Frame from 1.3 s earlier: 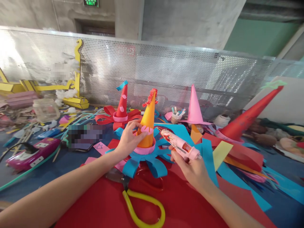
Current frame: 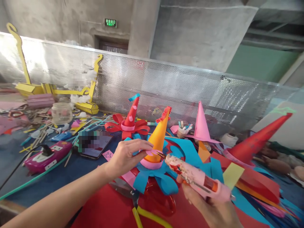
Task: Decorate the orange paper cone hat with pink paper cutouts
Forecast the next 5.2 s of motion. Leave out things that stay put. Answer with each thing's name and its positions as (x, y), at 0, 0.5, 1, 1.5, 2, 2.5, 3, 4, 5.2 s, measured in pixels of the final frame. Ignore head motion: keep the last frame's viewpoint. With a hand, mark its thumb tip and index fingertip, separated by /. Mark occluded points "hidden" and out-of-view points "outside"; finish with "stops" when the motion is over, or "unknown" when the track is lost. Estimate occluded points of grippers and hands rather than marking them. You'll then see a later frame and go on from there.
pink hot glue gun: (197, 179) (194, 185) (197, 196) (197, 197) (197, 198) (196, 198) (190, 195) (189, 165) (191, 171)
pink paper cutout: (154, 153) (152, 160) (150, 159) (149, 157) (150, 158) (150, 158) (149, 159) (147, 149) (147, 157)
left hand: (149, 152)/(155, 152) (146, 156)/(148, 159) (145, 155)/(150, 161) (144, 155)/(149, 159) (144, 154)/(148, 159) (144, 155)/(149, 159) (145, 156)/(150, 160) (141, 147)/(144, 149) (141, 152)/(144, 150)
right hand: (183, 188)/(181, 178) (180, 188)/(179, 189) (172, 152)/(168, 140) unknown

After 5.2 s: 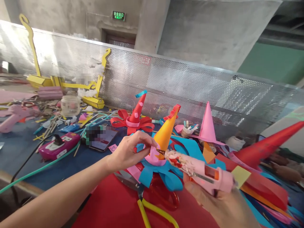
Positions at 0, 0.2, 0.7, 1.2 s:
pink hot glue gun: (199, 170) (200, 173) (197, 172) (197, 177)
left hand: (149, 148)/(153, 147) (149, 149)/(153, 150) (148, 149)/(154, 145) (149, 149)/(151, 139)
right hand: (189, 176)/(183, 168) (189, 175)/(182, 163) (180, 180)/(177, 167) (181, 183)/(187, 186)

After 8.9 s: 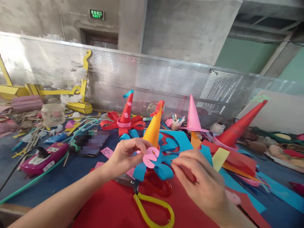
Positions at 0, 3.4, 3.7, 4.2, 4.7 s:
pink hot glue gun: (232, 198) hidden (220, 185) (227, 189) (227, 189)
pink paper cutout: (151, 157) (151, 154) (154, 152) (155, 151) (157, 142)
left hand: (148, 156)/(147, 157) (148, 153)/(146, 154) (155, 152)/(147, 151) (157, 154)/(150, 150) (156, 156)/(153, 146)

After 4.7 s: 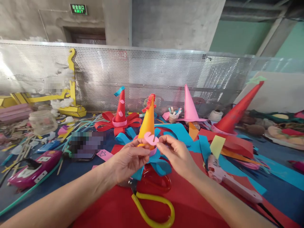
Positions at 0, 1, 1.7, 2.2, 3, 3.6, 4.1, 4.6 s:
left hand: (151, 152)/(148, 142) (153, 133)/(147, 117) (152, 130)/(147, 117) stops
right hand: (157, 142)/(159, 147) (155, 136)/(155, 140) (154, 135)/(157, 140) (154, 135)/(156, 139) (153, 134)/(155, 137) (155, 135)/(154, 135) (150, 131)/(155, 135) (150, 131)/(148, 127)

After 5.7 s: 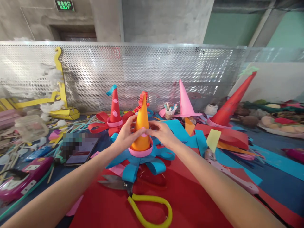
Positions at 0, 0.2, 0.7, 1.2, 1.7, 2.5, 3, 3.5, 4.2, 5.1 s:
left hand: (145, 128)/(141, 117) (144, 130)/(141, 117) (144, 135)/(142, 116) (144, 134)/(141, 118) (144, 134)/(141, 118) (145, 134)/(142, 119) (143, 134)/(143, 119) (141, 134)/(143, 118) (141, 133)/(142, 119) (144, 128)/(142, 121)

